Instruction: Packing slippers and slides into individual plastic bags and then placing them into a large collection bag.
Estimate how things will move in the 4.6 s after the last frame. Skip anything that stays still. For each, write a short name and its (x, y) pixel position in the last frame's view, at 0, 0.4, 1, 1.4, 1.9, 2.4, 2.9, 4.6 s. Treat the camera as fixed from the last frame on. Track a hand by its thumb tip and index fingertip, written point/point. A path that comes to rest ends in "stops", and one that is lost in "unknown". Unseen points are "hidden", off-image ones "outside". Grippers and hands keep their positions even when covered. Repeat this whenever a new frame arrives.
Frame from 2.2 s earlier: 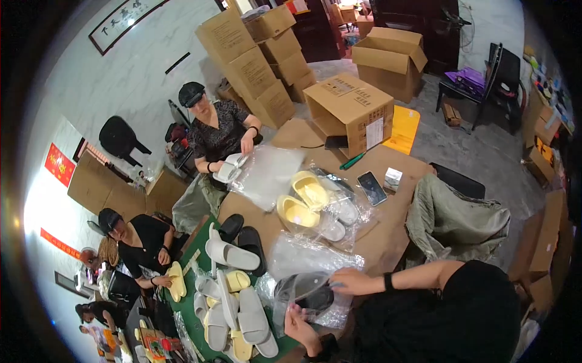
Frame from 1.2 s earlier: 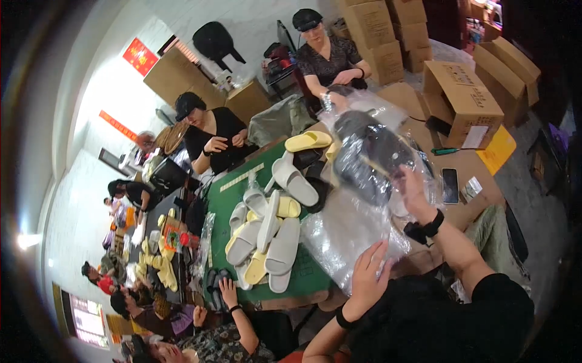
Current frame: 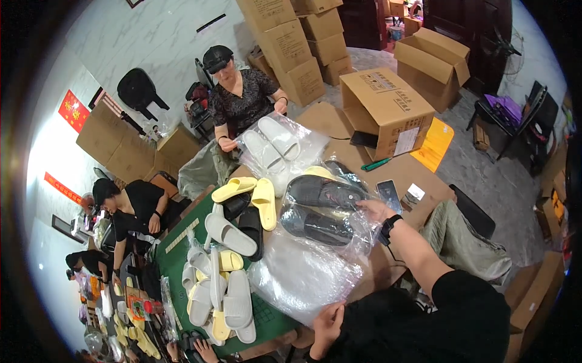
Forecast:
bagged pair of black slides: (323, 211) (330, 206) (334, 209) (320, 216) (304, 206) (350, 227) (438, 272) (473, 288)
bagged yellow, grey and black slides: (326, 174) (326, 174) (326, 174) (308, 183) (286, 190) (353, 218) (427, 229) (466, 281)
large grey-green woven sack: (464, 245) (464, 245) (464, 245) (464, 245) (464, 245) (464, 245) hidden (447, 243)
left hand: (341, 308)/(342, 302) (352, 302)/(352, 294) (350, 307)/(350, 300) (347, 315)/(347, 309) (352, 324)/(352, 318) (362, 325)/(363, 319) (415, 322)/(417, 311) (413, 313)/(410, 310)
right hand: (357, 201)/(354, 206) (365, 206)/(362, 204) (371, 195)/(365, 193) (362, 202)/(358, 204) (330, 186)/(329, 186) (393, 194)/(387, 195) (482, 243)/(478, 225) (489, 262)/(483, 257)

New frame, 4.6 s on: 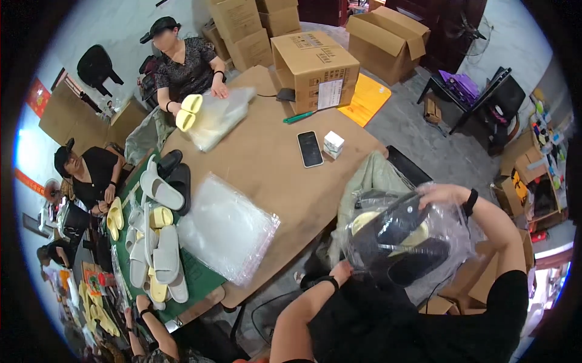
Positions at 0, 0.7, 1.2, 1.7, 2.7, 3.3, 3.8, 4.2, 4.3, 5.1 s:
bagged pair of black slides: (402, 240) (384, 238) (359, 229) hidden hidden hidden hidden hidden hidden hidden
bagged yellow, grey and black slides: (387, 229) (406, 259) (380, 239) hidden hidden hidden hidden hidden hidden hidden
large grey-green woven sack: (368, 195) (355, 206) (359, 224) (369, 231) (344, 206) stops
pair of light grey slides: (160, 247) (160, 247) (160, 247) (160, 247) (162, 247) (125, 247) (150, 251) (237, 226) (241, 224) (236, 231)
left hand: (346, 274)/(343, 272) (339, 268)/(333, 262) (346, 278)/(348, 279) (351, 275)/(355, 273) (169, 253)/(152, 252) (128, 263)/(130, 263) (135, 270)/(140, 262) (201, 245)/(207, 240) (201, 243)/(207, 238) (261, 271)/(254, 264)
right hand: (416, 210)/(410, 206) (400, 209)/(399, 212) (369, 202)/(370, 201) (359, 241)/(357, 238) (278, 274)/(281, 271) (223, 268)/(223, 256) (183, 262)/(184, 254) (251, 229)/(254, 219) (253, 230)/(256, 220) (249, 228)/(243, 220)

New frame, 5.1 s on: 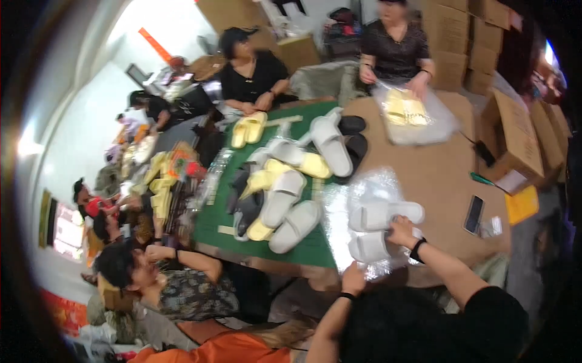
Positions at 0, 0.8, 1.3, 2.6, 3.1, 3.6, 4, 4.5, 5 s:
pair of light grey slides: (382, 229) (401, 238) (413, 265) (410, 270) (425, 254) (410, 254) (399, 229) (394, 214) (395, 233)
clear plastic bag: (364, 213) (362, 220) (368, 222) (375, 221) (371, 223) (383, 229) (386, 224) (384, 212) (388, 229)
left hand: (366, 273)/(366, 263) (374, 263)/(374, 256) (365, 268)/(365, 260) (380, 253)/(380, 247) (383, 251)/(384, 242) (395, 261)/(399, 251) (402, 259)/(408, 247) (417, 267)/(427, 254) (392, 240)/(396, 235)
right hand: (394, 236)/(394, 225) (410, 232)/(407, 231) (418, 258)/(413, 255) (420, 265)/(417, 260) (422, 263)/(424, 258) (407, 265)/(412, 259) (408, 244)/(412, 237) (407, 228)/(413, 219) (404, 236)/(401, 218)

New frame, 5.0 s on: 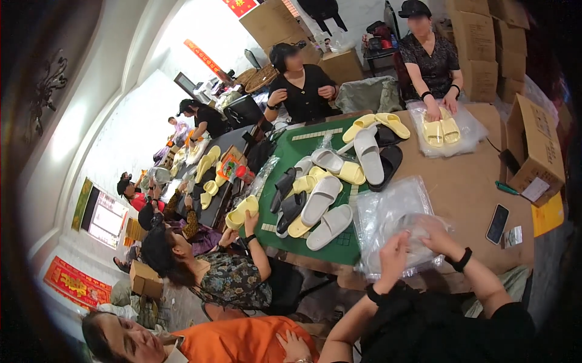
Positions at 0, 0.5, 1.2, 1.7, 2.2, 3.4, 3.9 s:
pair of light grey slides: (414, 238) (404, 245) (422, 259) (448, 185) stops
clear plastic bag: (405, 231) (401, 236) (419, 257) (445, 192) (448, 196) stops
pair of light grey slides: (326, 214) (326, 214) (326, 214) (320, 220) (329, 218) (344, 213) (350, 218)
left hand: (405, 240)/(409, 235) (386, 232)/(388, 228) (431, 265)/(437, 256) (355, 227)/(345, 220) (340, 226)/(323, 216) (337, 212)/(332, 209) (346, 216)/(342, 214)
right hand: (420, 239)/(418, 222) (433, 243)/(429, 253) (439, 243)/(435, 254) (471, 192)/(469, 204) (442, 249)/(440, 252) (435, 265)/(433, 268) (435, 273)/(432, 276)

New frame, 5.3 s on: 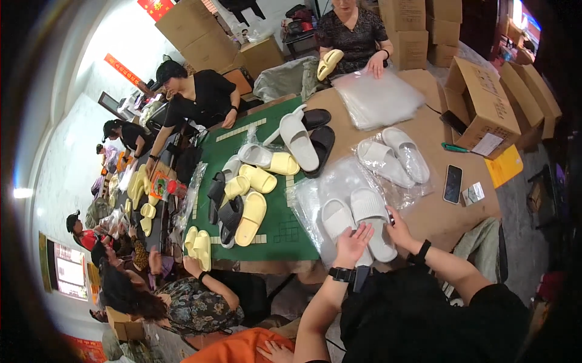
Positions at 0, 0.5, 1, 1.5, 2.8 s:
pair of light grey slides: (359, 227) (362, 223) (356, 222) (367, 232) (385, 269)
clear plastic bag: (332, 204) (332, 204) (332, 204) (332, 213) (357, 208)
left hand: (345, 228)/(359, 225) (349, 266)/(348, 259) (352, 265)/(349, 255) (351, 263)/(351, 254) (340, 232)/(343, 227)
right hand: (386, 224)/(387, 206) (384, 212)/(386, 205) (356, 242)/(354, 232) (376, 232)/(372, 228) (392, 266)/(385, 264)

